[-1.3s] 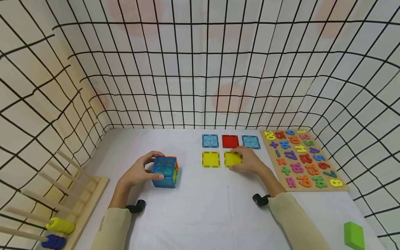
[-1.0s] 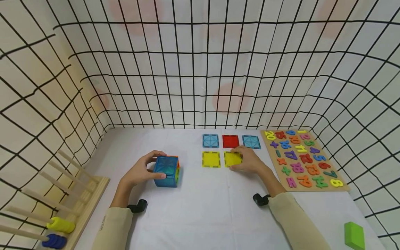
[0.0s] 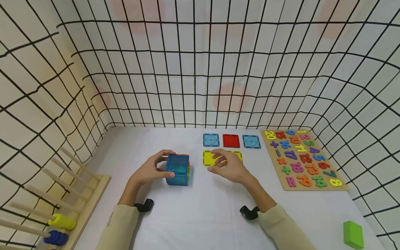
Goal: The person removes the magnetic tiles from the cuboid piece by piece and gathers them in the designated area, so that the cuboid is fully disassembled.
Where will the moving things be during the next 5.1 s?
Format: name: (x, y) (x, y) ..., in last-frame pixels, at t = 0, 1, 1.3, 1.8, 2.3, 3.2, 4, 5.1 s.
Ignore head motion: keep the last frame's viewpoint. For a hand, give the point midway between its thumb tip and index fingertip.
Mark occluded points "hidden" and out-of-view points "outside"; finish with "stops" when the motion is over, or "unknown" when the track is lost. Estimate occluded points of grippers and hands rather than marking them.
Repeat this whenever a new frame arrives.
blue square magnetic tile: (177, 164) (178, 164) (178, 164) (178, 164) (178, 163) (178, 164) (207, 159) (257, 156)
right hand: (212, 160) (193, 166) (190, 165) (186, 164) (185, 164) (184, 165) (212, 159) (261, 157)

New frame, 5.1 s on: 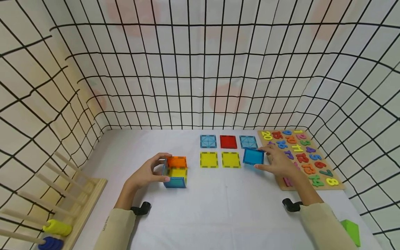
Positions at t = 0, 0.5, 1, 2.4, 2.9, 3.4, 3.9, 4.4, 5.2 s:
right hand: (258, 157) (257, 159) (258, 160) (214, 166) (198, 173) (190, 176) (184, 177) (179, 178) (179, 178)

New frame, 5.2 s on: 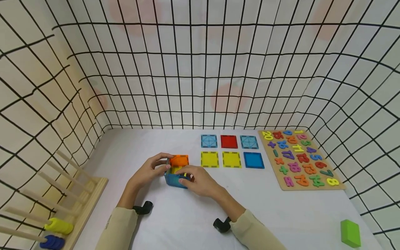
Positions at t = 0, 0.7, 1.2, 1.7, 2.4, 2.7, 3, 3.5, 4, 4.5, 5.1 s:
blue square magnetic tile: (177, 181) (189, 178) (205, 177) (211, 180) (210, 183) stops
right hand: (180, 177) (194, 171) (210, 173) (218, 175) (217, 179) (218, 177) (217, 174) (210, 167) (198, 162) (191, 161) (187, 160)

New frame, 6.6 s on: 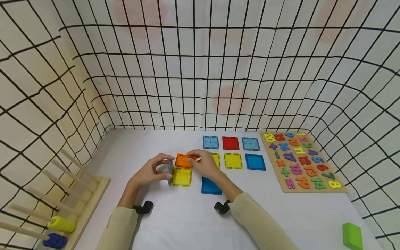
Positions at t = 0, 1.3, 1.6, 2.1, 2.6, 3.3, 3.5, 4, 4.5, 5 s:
orange square magnetic tile: (184, 161) (228, 172) (236, 174) (240, 180) (239, 184) stops
right hand: (190, 157) (235, 166) (242, 170) (246, 174) (245, 181) (242, 172) (238, 170) (219, 165) (198, 167) (189, 170)

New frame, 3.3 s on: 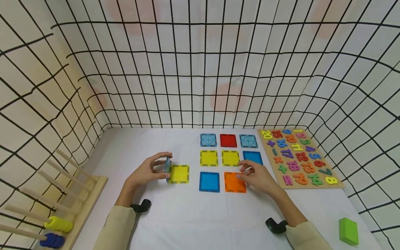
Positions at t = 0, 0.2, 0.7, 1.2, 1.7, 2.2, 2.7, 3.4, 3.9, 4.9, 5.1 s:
yellow square magnetic tile: (179, 174) (179, 174) (179, 174) (179, 174) (179, 174) (180, 173) (180, 173) (180, 174) (179, 177) (201, 170) (213, 170)
right hand: (240, 170) (236, 168) (217, 163) (196, 165) (187, 168) (184, 171) (182, 171) (181, 174) (181, 177) (202, 170) (212, 170)

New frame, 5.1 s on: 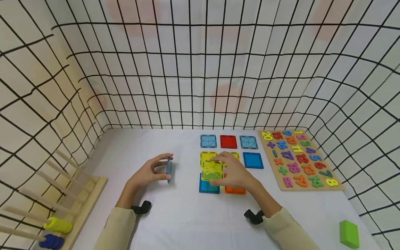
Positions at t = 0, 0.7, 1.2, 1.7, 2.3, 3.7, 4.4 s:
yellow square magnetic tile: (212, 171) (244, 174) (254, 178) (258, 181) stops
light blue square magnetic tile: (169, 169) (169, 169) (169, 170) (169, 169) (170, 169) (203, 191) (211, 211)
left hand: (175, 166) (175, 166) (175, 168) (175, 167) (174, 170) (209, 192) (217, 211)
right hand: (212, 171) (242, 174) (253, 178) (258, 181) stops

